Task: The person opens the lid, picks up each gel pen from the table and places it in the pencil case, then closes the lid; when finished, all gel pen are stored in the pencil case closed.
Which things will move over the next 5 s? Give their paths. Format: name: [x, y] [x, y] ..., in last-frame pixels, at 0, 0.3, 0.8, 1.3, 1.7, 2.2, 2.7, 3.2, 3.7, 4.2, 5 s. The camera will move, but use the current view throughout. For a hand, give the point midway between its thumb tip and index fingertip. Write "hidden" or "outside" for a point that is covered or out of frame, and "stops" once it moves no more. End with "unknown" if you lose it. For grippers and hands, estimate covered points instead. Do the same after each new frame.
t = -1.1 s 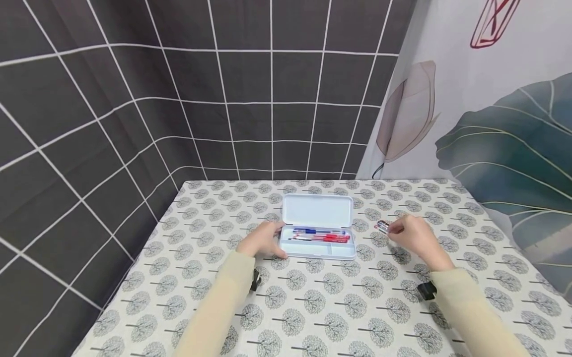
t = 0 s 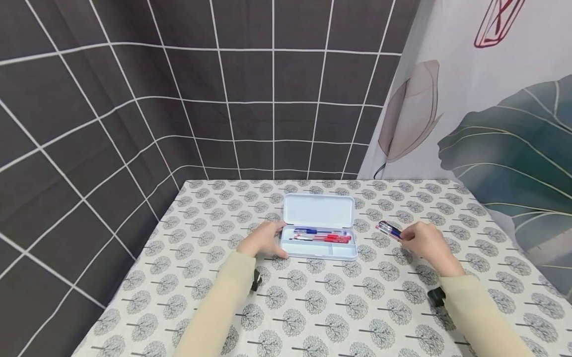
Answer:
red gel pen: [388, 234] [388, 234] [391, 235] [391, 236] [390, 235] [384, 232] [377, 231] [367, 229] [359, 228] [350, 230] [337, 232]
right hand: [406, 243] [407, 244] [408, 244] [406, 246] [403, 244] [394, 243] [386, 237] [377, 234] [369, 232] [361, 232] [348, 236]

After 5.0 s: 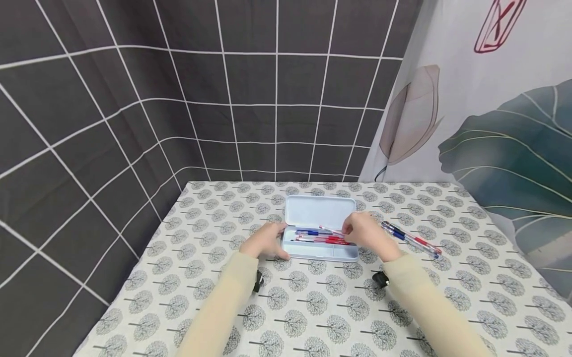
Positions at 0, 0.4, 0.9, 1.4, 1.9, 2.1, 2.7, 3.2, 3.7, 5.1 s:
red gel pen: [339, 233] [329, 234] [321, 236] stops
right hand: [350, 237] [340, 238] [335, 238] [329, 238] [328, 238] [330, 237] [333, 236] [340, 233] [346, 232] [375, 237]

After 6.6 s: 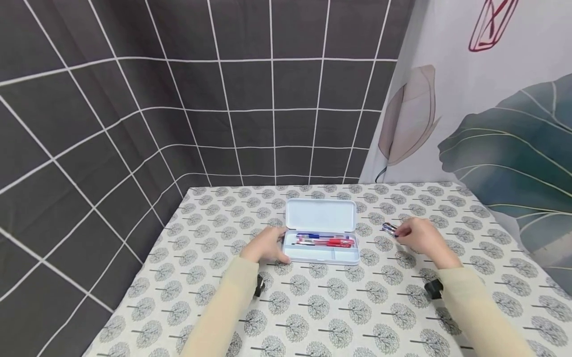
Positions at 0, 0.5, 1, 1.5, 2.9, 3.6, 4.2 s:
blue gel pen: [391, 232] [391, 232] [400, 236] [399, 236] [384, 228] [369, 227] [356, 227]
right hand: [402, 240] [410, 241] [411, 242] [410, 240] [392, 233] [378, 231] [365, 231]

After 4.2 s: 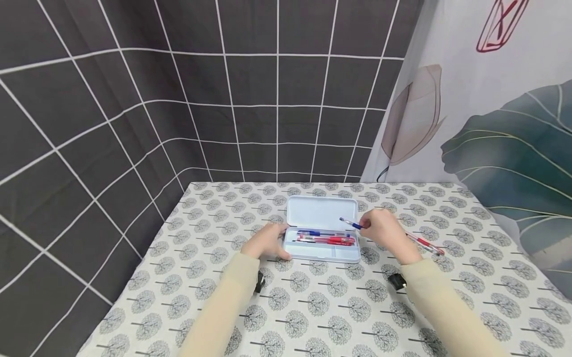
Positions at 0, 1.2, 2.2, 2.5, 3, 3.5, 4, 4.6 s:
blue gel pen: [358, 226] [336, 230] [320, 232] stops
right hand: [367, 230] [343, 233] [329, 234] [326, 235] [324, 234] [325, 230] [332, 227] [344, 227]

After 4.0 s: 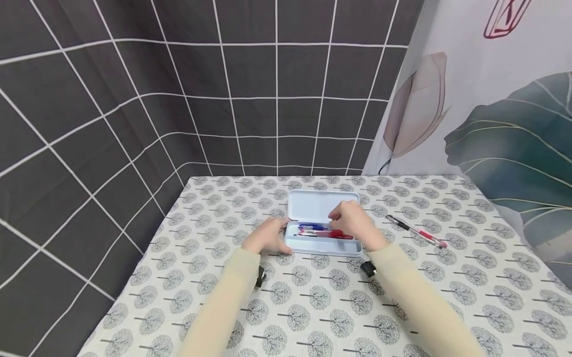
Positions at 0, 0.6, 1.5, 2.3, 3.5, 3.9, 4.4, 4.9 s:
right hand: [334, 222] [346, 221] [365, 220] [386, 220] [411, 229] stops

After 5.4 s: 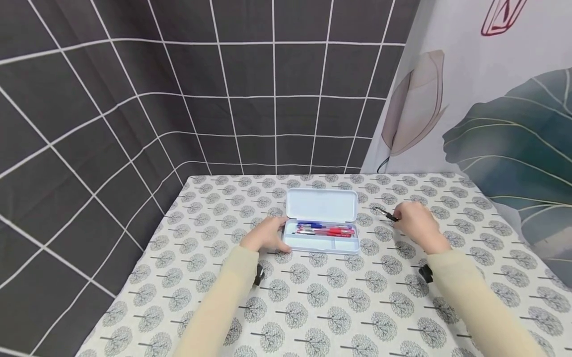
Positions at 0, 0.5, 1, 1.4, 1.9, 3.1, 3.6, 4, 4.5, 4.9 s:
black gel pen: [392, 217] [382, 218] [370, 218] [360, 218] [347, 220] [333, 228] [323, 231] stops
right hand: [401, 222] [390, 222] [378, 222] [367, 221] [356, 222] [341, 231] [332, 233] [327, 233] [330, 233] [335, 229]

